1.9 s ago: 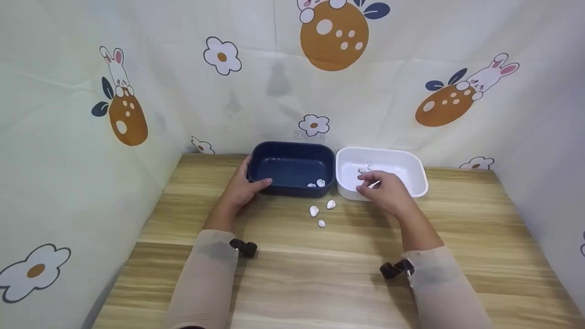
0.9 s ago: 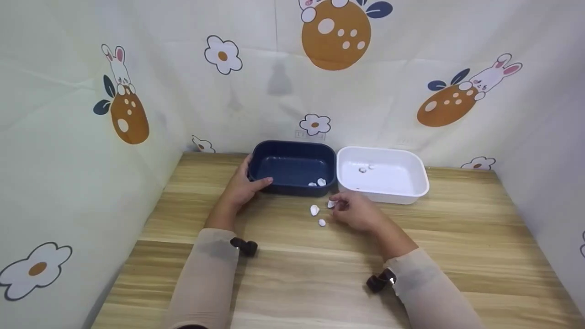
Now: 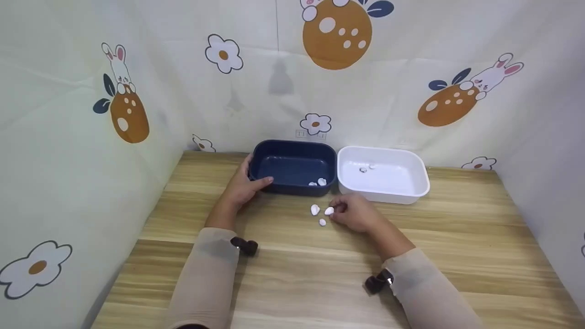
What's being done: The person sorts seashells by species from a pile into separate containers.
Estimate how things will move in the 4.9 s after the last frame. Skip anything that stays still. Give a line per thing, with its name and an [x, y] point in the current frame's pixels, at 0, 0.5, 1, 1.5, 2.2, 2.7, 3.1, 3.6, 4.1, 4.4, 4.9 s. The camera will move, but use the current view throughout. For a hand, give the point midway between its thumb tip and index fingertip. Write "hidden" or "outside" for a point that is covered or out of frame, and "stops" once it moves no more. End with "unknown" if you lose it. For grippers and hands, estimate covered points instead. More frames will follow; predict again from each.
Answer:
white oval seashell: [329, 210] [330, 210] [328, 202] [324, 188] [315, 173] hidden hidden hidden hidden hidden hidden
right hand: [327, 216] [327, 216] [326, 208] [323, 192] [315, 172] [316, 182] [320, 199] [320, 215] [318, 226] stops

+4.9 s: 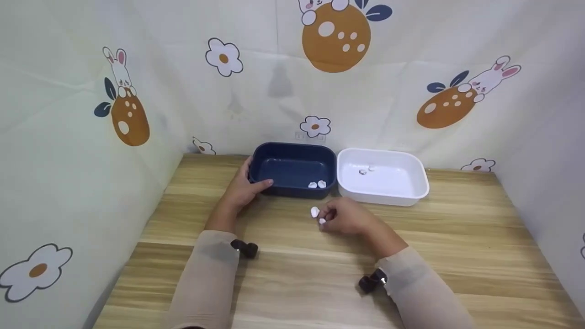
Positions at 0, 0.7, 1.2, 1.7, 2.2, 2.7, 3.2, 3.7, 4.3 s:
small white seashell: [323, 221] [335, 192] [363, 174] hidden hidden hidden hidden hidden hidden
right hand: [318, 227] [332, 196] [358, 178] [359, 177] [333, 189] [308, 199] [309, 209] [309, 217] [309, 217]

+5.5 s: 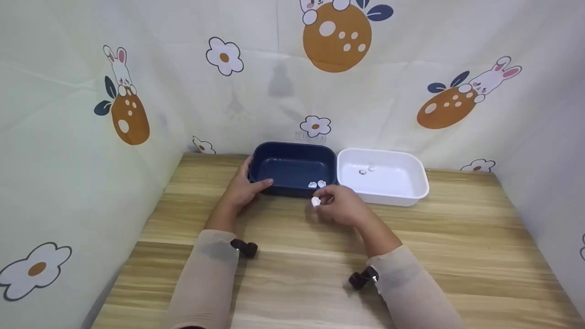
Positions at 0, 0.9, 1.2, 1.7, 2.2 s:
large white seashell: [315, 201] [318, 177] [318, 166] [302, 181] [302, 181]
right hand: [312, 207] [313, 182] [313, 170] [312, 167] [320, 179]

